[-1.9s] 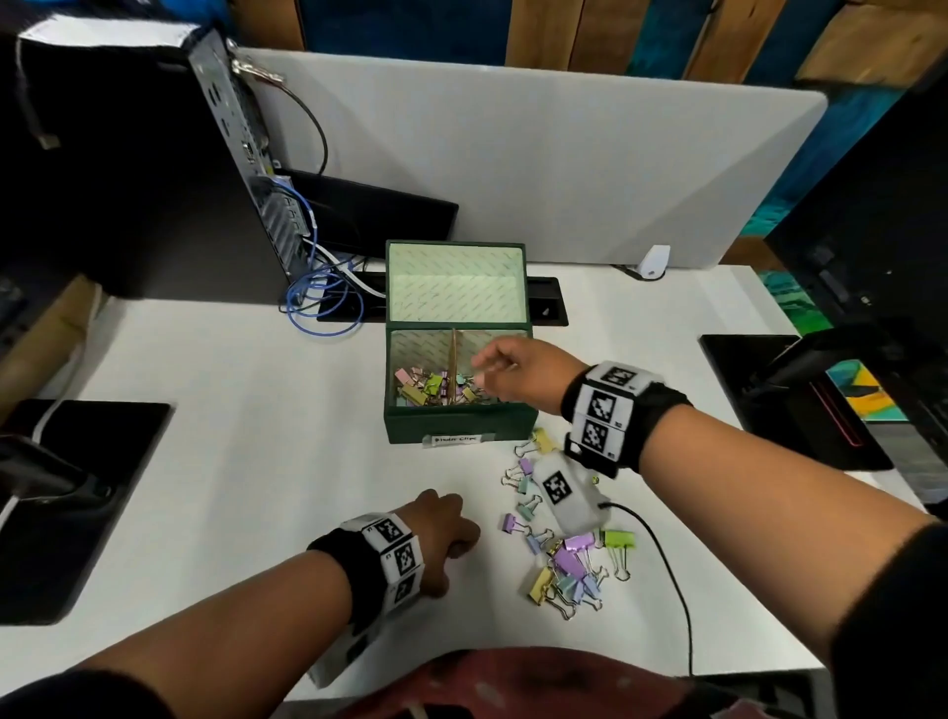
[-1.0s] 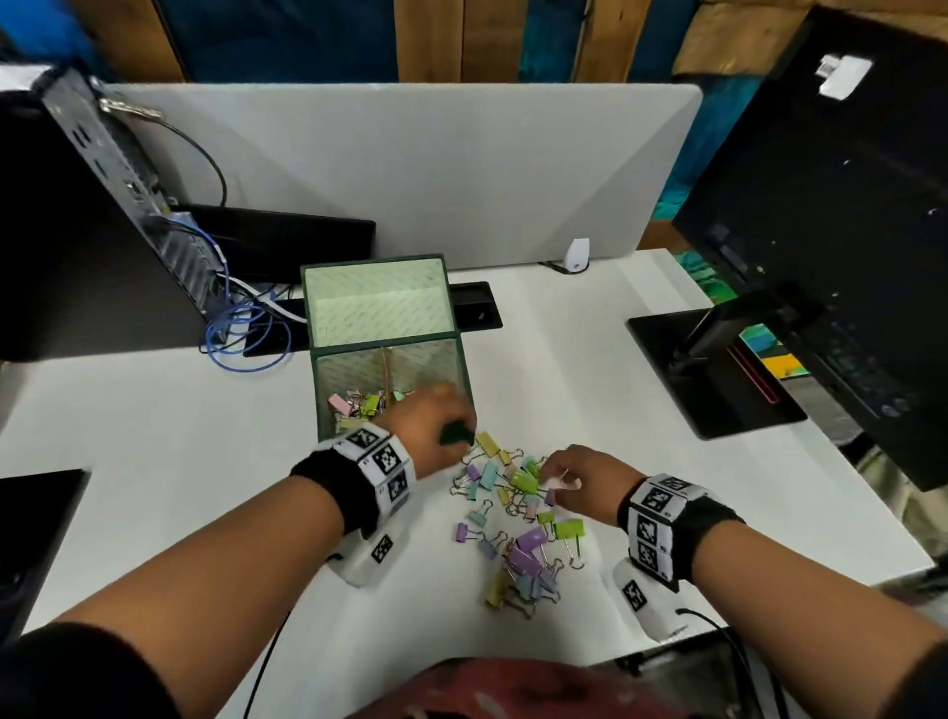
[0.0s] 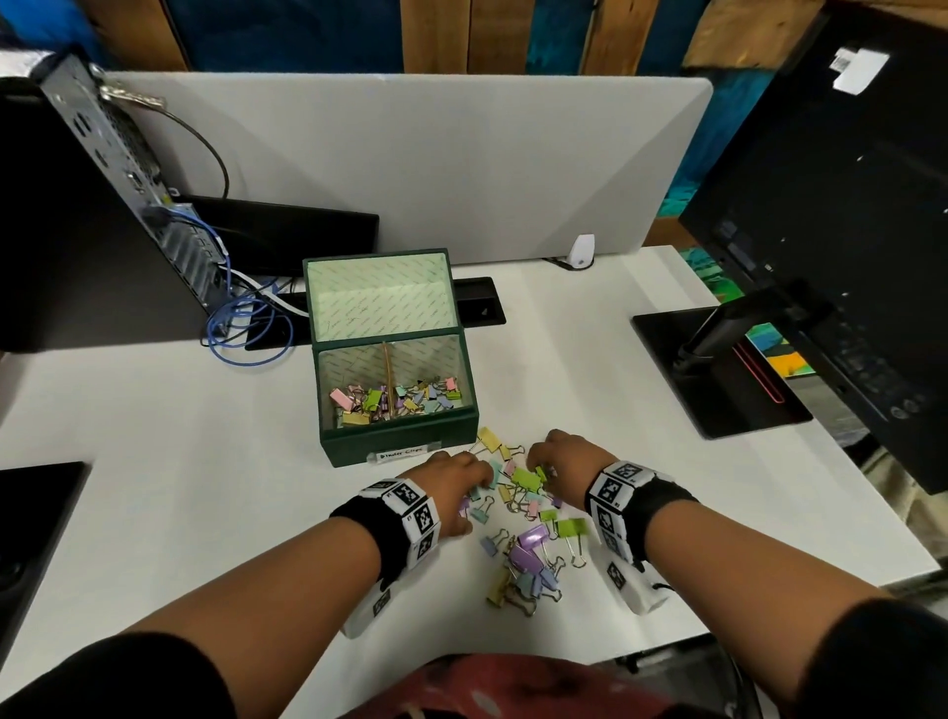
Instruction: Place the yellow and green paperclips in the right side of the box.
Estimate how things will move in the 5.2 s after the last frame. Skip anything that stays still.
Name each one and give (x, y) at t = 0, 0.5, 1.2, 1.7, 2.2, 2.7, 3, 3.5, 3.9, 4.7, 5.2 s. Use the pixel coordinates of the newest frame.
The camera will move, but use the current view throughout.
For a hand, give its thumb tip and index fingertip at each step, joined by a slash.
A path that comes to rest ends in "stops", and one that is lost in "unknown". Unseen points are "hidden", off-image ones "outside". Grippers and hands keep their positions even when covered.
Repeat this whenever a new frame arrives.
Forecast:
large mint binder clip: (492, 473) (492, 473) (492, 473) (492, 473) (492, 473) (492, 473) (492, 473) (492, 473) (493, 469) (407, 474) (344, 376)
green binder clip: (526, 479) (526, 479) (526, 479) (526, 479) (526, 479) (526, 479) (528, 482) (550, 481) (569, 481) (471, 381) hidden
small purple binder clip: hidden (456, 479) (434, 505) (415, 527) (415, 527) (415, 527) (412, 527) (424, 393) hidden hidden hidden
small mint binder clip: hidden (463, 502) (452, 504) (428, 478) (411, 366) hidden hidden hidden hidden hidden hidden
left hand: (469, 522)/(488, 479) (455, 504)/(469, 462) (448, 513)/(453, 495) (430, 488)/(434, 479) (428, 375)/(423, 358) (430, 495)/(443, 469) (407, 534)/(424, 518) (431, 406)/(429, 391) (496, 469)/(507, 449) (418, 495)/(421, 472) (352, 392)/(354, 371)
right hand: (555, 485)/(529, 465) (563, 498)/(558, 477) (569, 497)/(560, 480) (552, 461)/(550, 453) (485, 375)/(469, 348) (571, 488)/(548, 467) (546, 495)/(504, 471) (557, 506)/(545, 491) (573, 486)/(573, 481) (458, 390)/(469, 388) (496, 393)/(492, 393)

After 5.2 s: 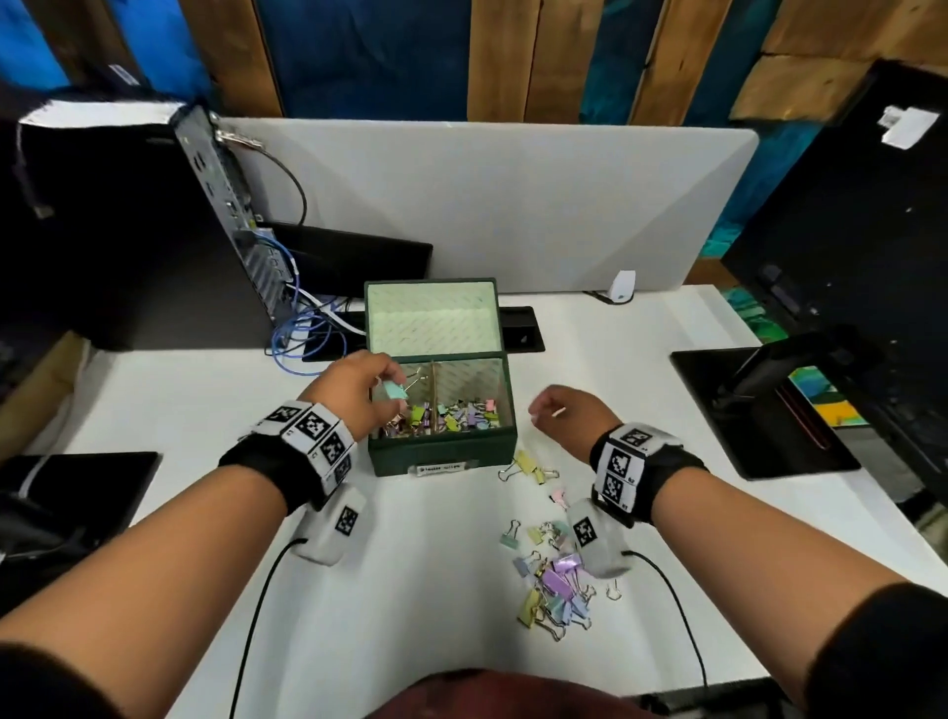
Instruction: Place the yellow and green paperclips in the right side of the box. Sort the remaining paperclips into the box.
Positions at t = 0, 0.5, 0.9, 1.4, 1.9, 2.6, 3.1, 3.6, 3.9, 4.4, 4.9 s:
large mint binder clip: (394, 390) (405, 422) stops
small yellow binder clip: (535, 535) (535, 535) (535, 535) hidden hidden hidden (495, 520) (452, 472) (456, 395) hidden hidden
small blue binder clip: (521, 566) (521, 566) (521, 566) (521, 566) (521, 566) (521, 566) (521, 566) (521, 566) (521, 566) (487, 528) hidden
left hand: (402, 404)/(406, 385) (520, 467)/(536, 449) (522, 506)/(544, 477) (531, 538)/(542, 523) (527, 527)/(527, 513) (510, 539)/(527, 516) (496, 547)/(504, 523) (461, 497)/(468, 475) (470, 412)/(473, 395) (493, 532)/(512, 504) (506, 540)/(515, 540)
right hand: (536, 416)/(531, 415) (585, 518)/(549, 473) (588, 536)/(547, 489) (565, 537)/(549, 511) (552, 538)/(541, 512) (586, 505)/(569, 508) (554, 450)/(547, 453) (480, 386)/(466, 384) (571, 433)/(558, 432) (632, 581)/(572, 511) (619, 559)/(557, 501)

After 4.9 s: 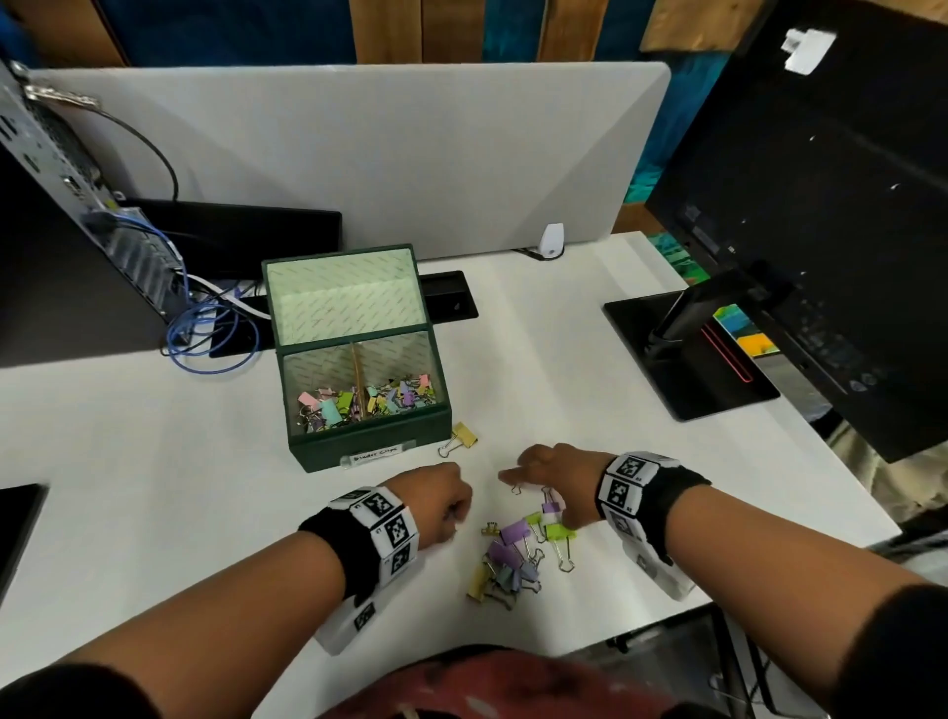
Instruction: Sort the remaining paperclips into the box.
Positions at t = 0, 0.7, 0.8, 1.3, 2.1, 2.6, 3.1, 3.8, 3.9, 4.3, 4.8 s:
large yellow binder clip: (480, 581) (480, 581) (480, 581) (480, 581) (480, 581) (480, 581) (480, 581) (480, 581) (480, 581) (480, 581) (445, 570)
small mint binder clip: hidden hidden hidden (488, 549) (488, 549) (488, 549) (464, 510) (429, 454) (420, 430) (405, 369) hidden
small blue binder clip: hidden hidden (515, 574) (515, 574) (515, 574) (515, 574) (515, 574) (522, 555) (523, 553) (527, 543) (490, 437)
left hand: (450, 519)/(460, 516) (501, 528)/(501, 510) (496, 521)/(494, 508) (458, 507)/(474, 505) (404, 366)/(409, 362) (453, 519)/(467, 512) (473, 545)/(494, 534) (426, 463)/(434, 446) (420, 442)/(425, 425) (401, 376)/(403, 355) (445, 572)/(460, 539)
right hand: (564, 518)/(501, 470) (532, 521)/(503, 476) (532, 512)/(506, 485) (544, 511)/(528, 491) (554, 493)/(546, 490) (529, 462)/(523, 463) (442, 377)/(412, 351) (543, 578)/(494, 581) (539, 568)/(497, 580) (533, 539)/(514, 540) (500, 435)/(492, 432)

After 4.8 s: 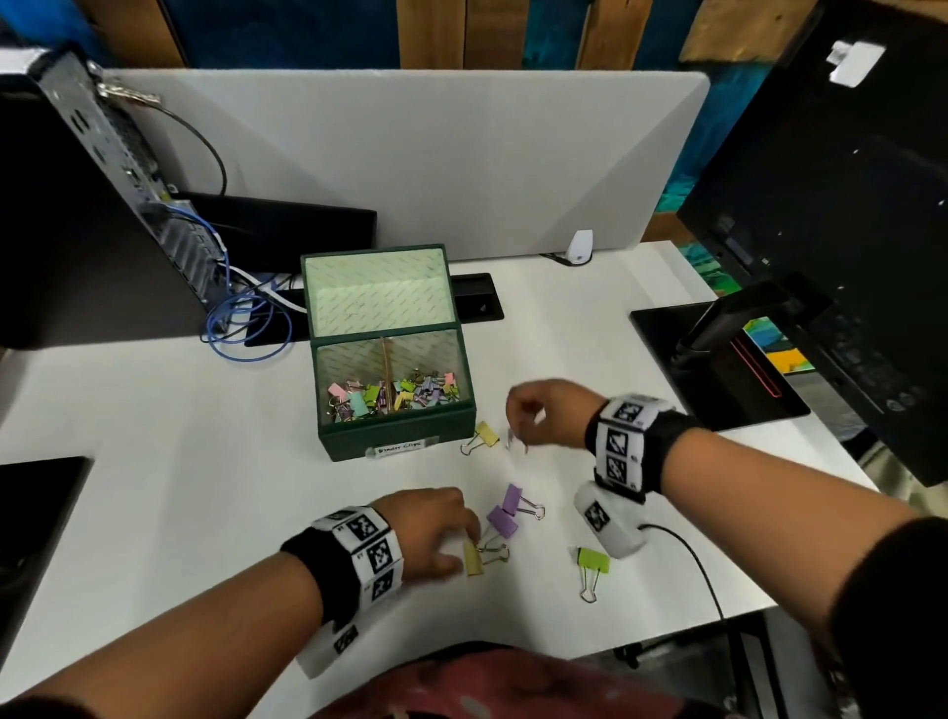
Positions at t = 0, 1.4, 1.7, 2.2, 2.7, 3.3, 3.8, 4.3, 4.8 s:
large yellow binder clip: (486, 433) (486, 433) (486, 433) (486, 433) (482, 431) (545, 467) (541, 455) (528, 412) (395, 353)
large green binder clip: (592, 560) (576, 526) (505, 427) hidden hidden hidden hidden hidden hidden
large purple binder clip: (512, 500) (512, 500) (512, 500) (512, 500) (512, 500) (521, 510) (397, 401) (328, 424) (328, 424)
large purple binder clip: (502, 522) (449, 515) (407, 457) (332, 364) (343, 410) stops
large yellow binder clip: (472, 557) (434, 519) (381, 462) (303, 381) hidden hidden hidden hidden hidden
left hand: (464, 566)/(479, 535) (446, 523)/(444, 512) (405, 475)/(405, 461) (341, 387)/(334, 372) (460, 485)/(474, 468) (500, 515)/(522, 505) (412, 414)/(417, 392) (332, 400)/(308, 357) (340, 423)/(317, 377)
right hand: (523, 435)/(517, 431) (581, 532)/(575, 516) (498, 433)/(503, 417) (440, 368)/(432, 364) (533, 444)/(473, 436) (566, 471)/(555, 464) (553, 454)/(537, 446) (527, 423)/(518, 394) (400, 367)/(391, 339)

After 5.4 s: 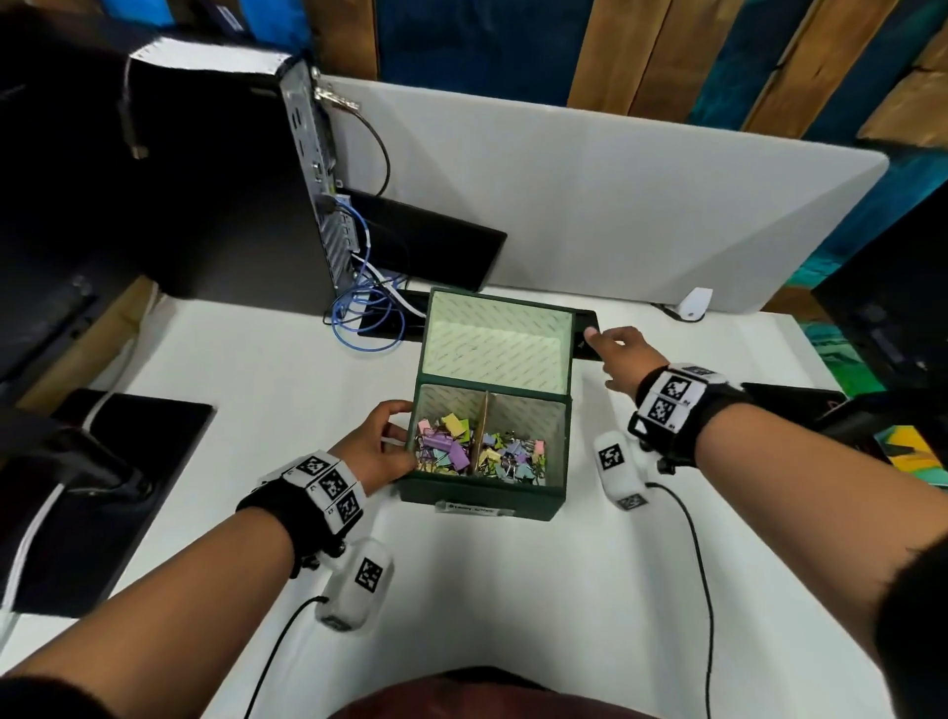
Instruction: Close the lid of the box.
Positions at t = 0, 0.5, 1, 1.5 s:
left hand: (420, 462)/(418, 411) (426, 449)/(416, 408) (388, 380)/(416, 400) (437, 402)/(435, 398)
right hand: (582, 327)/(596, 338) (580, 276)/(556, 321) (551, 471)/(564, 407) (553, 446)/(579, 377)

